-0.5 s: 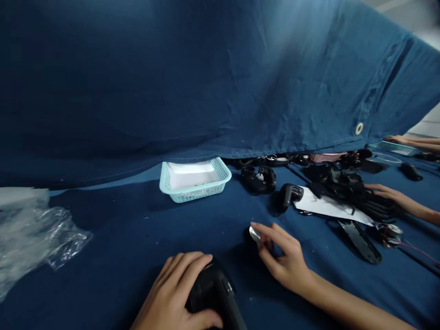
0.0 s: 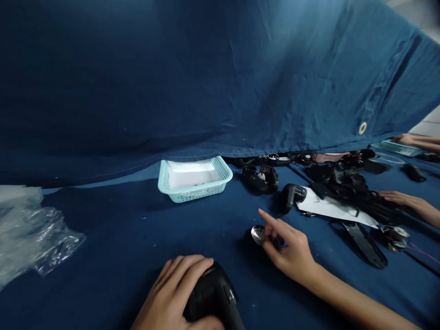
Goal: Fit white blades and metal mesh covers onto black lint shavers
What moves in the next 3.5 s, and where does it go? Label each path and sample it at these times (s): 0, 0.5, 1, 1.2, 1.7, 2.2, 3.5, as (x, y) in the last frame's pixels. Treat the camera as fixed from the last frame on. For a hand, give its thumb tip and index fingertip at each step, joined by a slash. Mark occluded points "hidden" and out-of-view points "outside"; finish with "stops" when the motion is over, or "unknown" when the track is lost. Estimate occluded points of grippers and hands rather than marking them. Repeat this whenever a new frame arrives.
round metal mesh cover with black rim: (258, 235) (260, 236) (266, 241) (267, 241) (279, 245) (266, 250) hidden
left hand: (212, 315)/(212, 264) (215, 314)/(213, 263) (216, 315)/(213, 265) (215, 319)/(212, 266) (216, 318)/(212, 265) outside/(214, 264) outside/(209, 267)
right hand: (269, 238)/(259, 211) (267, 233)/(255, 213) (266, 230)/(257, 219) (267, 231)/(260, 220) (271, 233)/(264, 223) (266, 241)/(256, 235) (223, 224)/(222, 229)

